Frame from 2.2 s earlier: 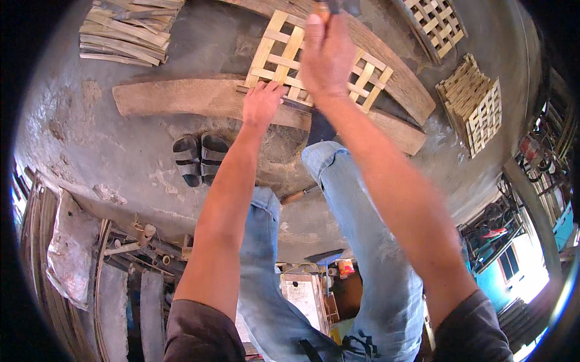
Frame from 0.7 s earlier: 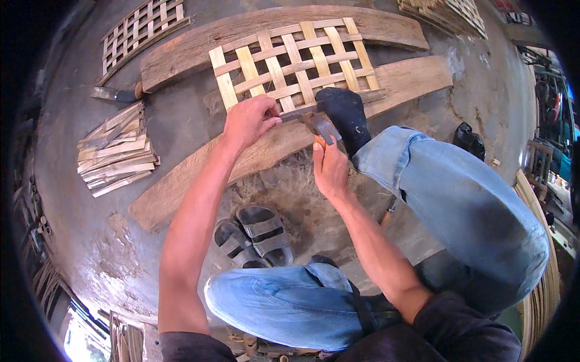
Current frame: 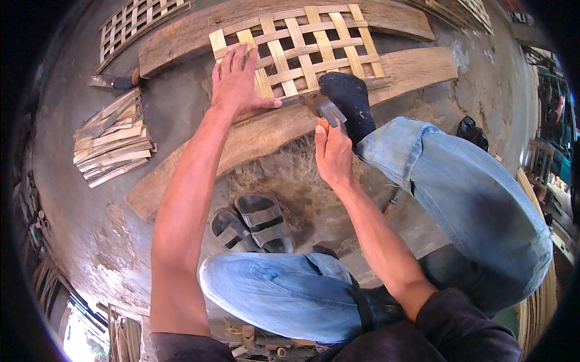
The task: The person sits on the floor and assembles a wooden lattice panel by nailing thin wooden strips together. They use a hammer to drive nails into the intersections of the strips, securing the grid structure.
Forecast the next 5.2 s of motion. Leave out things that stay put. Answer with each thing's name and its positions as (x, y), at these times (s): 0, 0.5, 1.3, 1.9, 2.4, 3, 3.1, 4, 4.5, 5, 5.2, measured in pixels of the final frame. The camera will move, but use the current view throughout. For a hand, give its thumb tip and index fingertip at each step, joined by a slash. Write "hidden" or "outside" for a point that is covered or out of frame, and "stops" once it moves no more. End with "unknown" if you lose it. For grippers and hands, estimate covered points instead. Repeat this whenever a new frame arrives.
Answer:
claw hammer with orange and teal handle: (324, 121) (324, 118) (317, 113) (331, 112) (328, 110) (312, 153) (309, 140) (347, 117) (340, 107) (341, 106) (341, 99)
right hand: (319, 127)/(323, 119) (319, 125)/(324, 119) (314, 121)/(319, 119) (318, 121)/(321, 113) (315, 123)/(319, 115) (316, 131)/(304, 140) (317, 124)/(304, 132) (338, 132)/(340, 117) (328, 127)/(332, 111) (331, 126)/(332, 110) (333, 120)/(333, 108)

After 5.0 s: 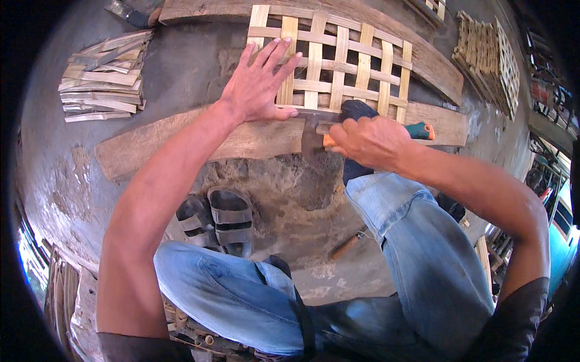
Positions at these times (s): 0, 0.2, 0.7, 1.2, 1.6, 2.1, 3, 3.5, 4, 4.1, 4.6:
claw hammer with orange and teal handle: (353, 138) (357, 132) (359, 130) (349, 54) (349, 129) (343, 124) (334, 122) (524, 108) (405, 199) (390, 190) (390, 188)
right hand: (336, 154)/(343, 138) (340, 149)/(344, 136) (343, 149)/(349, 135) (357, 63)/(354, 49) (340, 124)/(340, 123) (330, 128)/(333, 128) (317, 129)/(323, 130) (523, 68)/(504, 63) (399, 197)/(405, 190) (382, 190)/(388, 180) (441, 209)/(441, 207)

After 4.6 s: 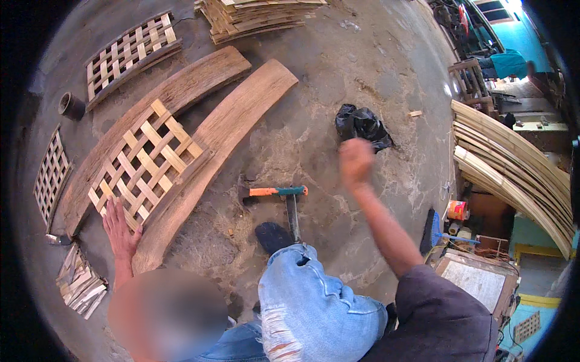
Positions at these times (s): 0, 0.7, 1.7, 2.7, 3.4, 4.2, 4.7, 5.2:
long knife with wooden handle: (293, 217) (293, 217) hidden (302, 226) (356, 232) (283, 136) stops
small metal nail: hidden hidden (259, 207) hidden hidden (256, 204) (216, 196) (175, 186)
left hand: (143, 224)/(118, 199) (143, 228)/(119, 199) (253, 219)/(251, 209) (261, 202)/(262, 192) (258, 199)/(260, 193) (261, 211)/(254, 198) (197, 217)/(190, 203) (168, 213)/(162, 199)
right hand: (344, 150)/(344, 148) (371, 134)/(371, 133) (267, 203)/(271, 186) (314, 264)/(319, 261) (366, 262)/(373, 256) (270, 203)/(265, 199) (230, 198)/(222, 193) (181, 182)/(178, 178)

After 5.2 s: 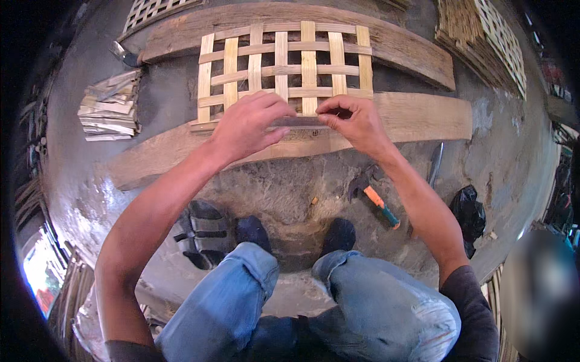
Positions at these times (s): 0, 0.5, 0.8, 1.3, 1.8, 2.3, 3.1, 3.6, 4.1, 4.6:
small metal nail: (313, 115) (318, 113) (321, 115) (325, 119) (309, 120) (309, 117) (310, 116) (312, 114) stops
left hand: (282, 132)/(289, 115) (298, 130)/(304, 113) (299, 130)/(303, 116) (300, 126)/(303, 114) (300, 126)/(305, 113) (303, 123)/(306, 109) (306, 121)/(311, 104) (307, 118)/(312, 96) stops
right hand: (323, 118)/(322, 111) (325, 112)/(324, 107) (400, 99)/(403, 95) (333, 121)/(333, 114) (318, 120)/(314, 114) (318, 116)/(314, 109) (318, 119)/(314, 111) (318, 115)/(315, 107) stops

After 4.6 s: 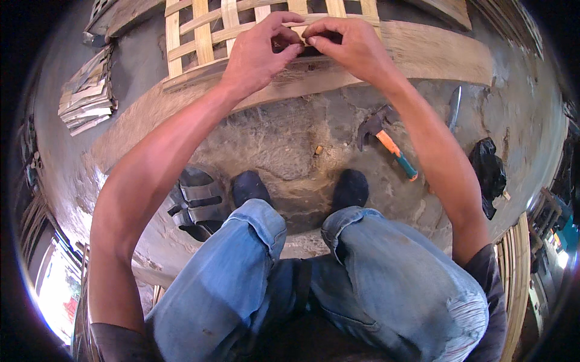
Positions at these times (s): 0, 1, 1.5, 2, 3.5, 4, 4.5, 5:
claw hammer with orange and teal handle: (388, 143) (388, 143) (388, 142) (368, 75) (354, 34) (356, 34) (357, 33) (381, 34)
left hand: (299, 47)/(299, 22) (300, 49)/(304, 23) (303, 51)/(303, 30) (298, 54)/(299, 31) (298, 54)/(297, 31) (284, 60)/(278, 49) (284, 62)/(279, 51) (291, 60)/(282, 50)
right hand: (311, 42)/(306, 34) (309, 48)/(307, 40) (387, 145)/(395, 133) (366, 89)/(365, 83) (328, 53)/(353, 36) (329, 54)/(354, 39) (329, 55)/(354, 38) (363, 41)/(373, 36)

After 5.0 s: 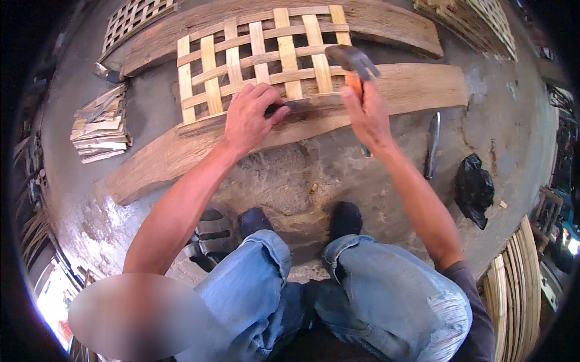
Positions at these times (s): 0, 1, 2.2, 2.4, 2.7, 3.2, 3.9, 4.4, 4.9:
claw hammer with orange and teal handle: (354, 83) (322, 113) (320, 115) (322, 103) (320, 109) (336, 78) (333, 81) (343, 72) (471, 76)
left hand: (284, 111)/(276, 103) (284, 112)/(276, 105) (286, 111)/(277, 103) (283, 113)/(276, 103) (281, 113)/(274, 103) (284, 111)/(277, 104) (291, 109)/(287, 102) (273, 115)/(272, 107) (283, 120)/(279, 115)
right hand: (341, 91)/(350, 83) (326, 124)/(335, 119) (322, 127)/(330, 118) (325, 118)/(334, 112) (321, 119)/(333, 115) (321, 90)/(341, 82) (319, 99)/(335, 88) (338, 83)/(351, 87) (462, 93)/(459, 103)

